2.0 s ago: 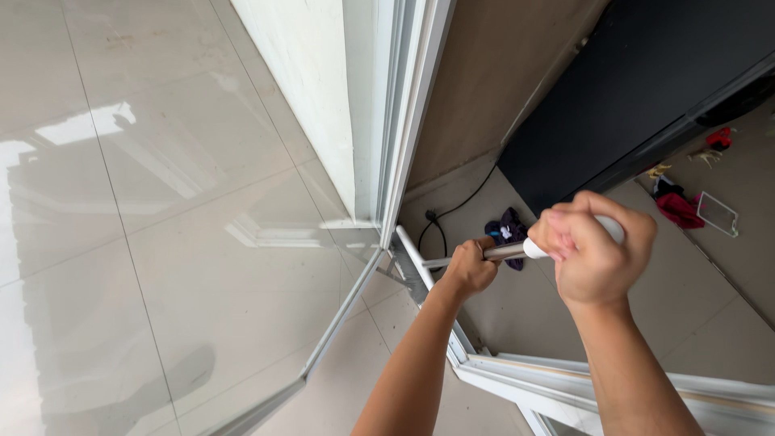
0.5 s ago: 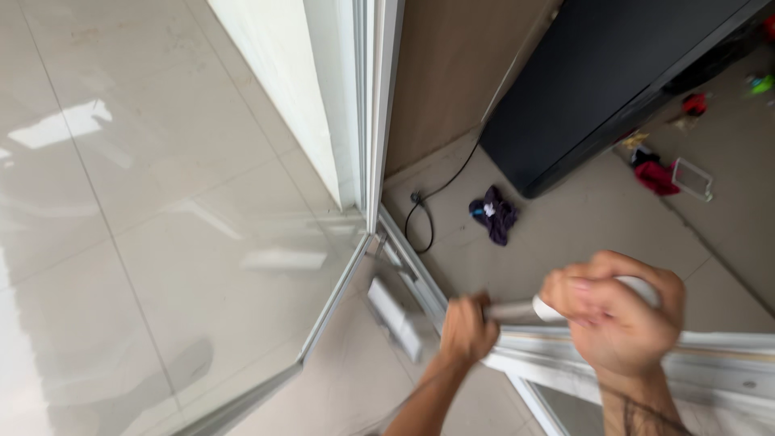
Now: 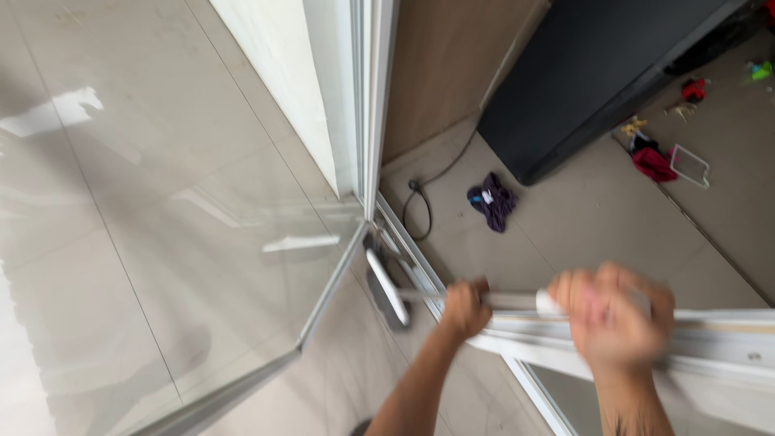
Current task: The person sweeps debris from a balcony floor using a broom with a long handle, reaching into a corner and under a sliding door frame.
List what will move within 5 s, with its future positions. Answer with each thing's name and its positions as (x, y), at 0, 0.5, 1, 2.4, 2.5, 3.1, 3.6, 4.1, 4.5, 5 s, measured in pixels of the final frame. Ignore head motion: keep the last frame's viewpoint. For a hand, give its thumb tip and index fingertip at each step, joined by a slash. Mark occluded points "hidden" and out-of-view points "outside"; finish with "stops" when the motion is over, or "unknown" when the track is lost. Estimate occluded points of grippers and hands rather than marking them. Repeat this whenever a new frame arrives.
left hand: (491, 304)/(496, 298) (493, 263)/(501, 259) (521, 315)/(527, 316) (494, 270)/(493, 266) (485, 267)/(484, 266) (492, 251)/(493, 250) (532, 327)/(536, 329) (514, 295)/(513, 288) (520, 282)/(522, 276) (520, 294)/(504, 302)
right hand: (603, 302)/(613, 324) (606, 285)/(611, 296) (664, 341)/(676, 353) (579, 283)/(586, 292) (579, 274)/(586, 280) (598, 272)/(608, 277) outside (654, 277)/(670, 300) (615, 264)/(628, 285) (565, 304)/(578, 322)

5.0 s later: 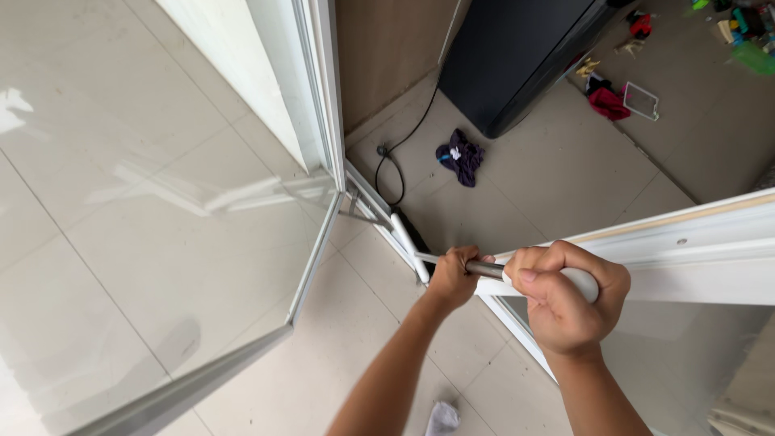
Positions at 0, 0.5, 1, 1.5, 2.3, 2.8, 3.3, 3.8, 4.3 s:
left hand: (493, 257)/(477, 267) (489, 271)/(479, 276) (469, 376)/(436, 383) (429, 348)/(403, 353) (453, 293)/(452, 295) (454, 284)/(452, 283) (455, 287)/(455, 286) (472, 290)/(466, 285) (464, 305)/(458, 289)
right hand: (529, 261)/(543, 278) (534, 263)/(535, 285) outside (379, 391)/(417, 430) (530, 251)/(561, 289) (551, 220)/(573, 260) (555, 234)/(581, 271) (585, 268)/(593, 277) (480, 348)/(504, 354)

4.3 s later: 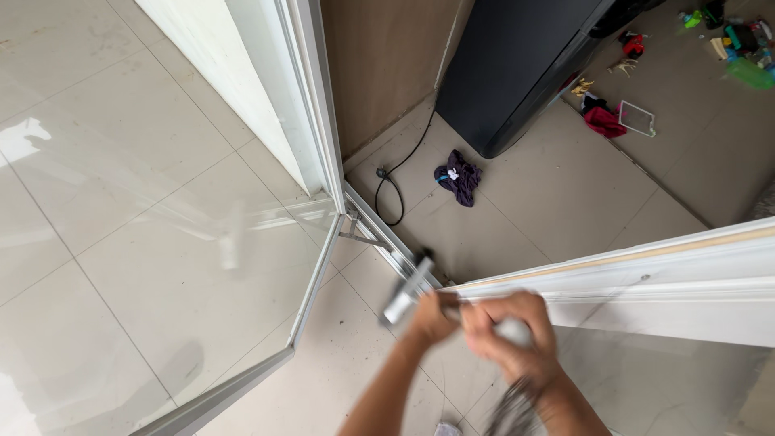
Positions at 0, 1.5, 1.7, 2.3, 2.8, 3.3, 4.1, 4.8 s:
left hand: (467, 316)/(461, 301) (468, 324)/(454, 330) (441, 360)/(435, 366) (448, 418)/(444, 431) outside outside outside (484, 431)/outside
right hand: (478, 340)/(500, 345) (523, 416)/(536, 420) (476, 435)/outside outside outside outside outside outside

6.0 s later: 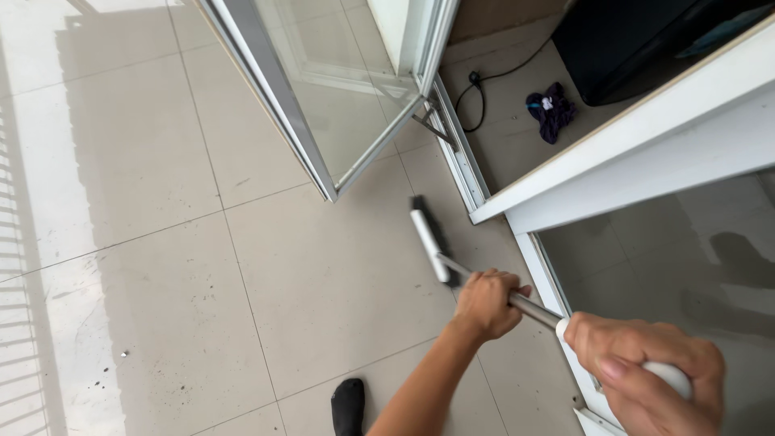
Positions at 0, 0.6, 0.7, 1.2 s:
left hand: (514, 300)/(519, 300) (478, 273)/(476, 278) (434, 295)/(438, 290) (412, 287)/(413, 271)
right hand: (632, 349)/(641, 370) (542, 308)/(554, 322) (503, 318)/(517, 327) (489, 290)/(505, 306)

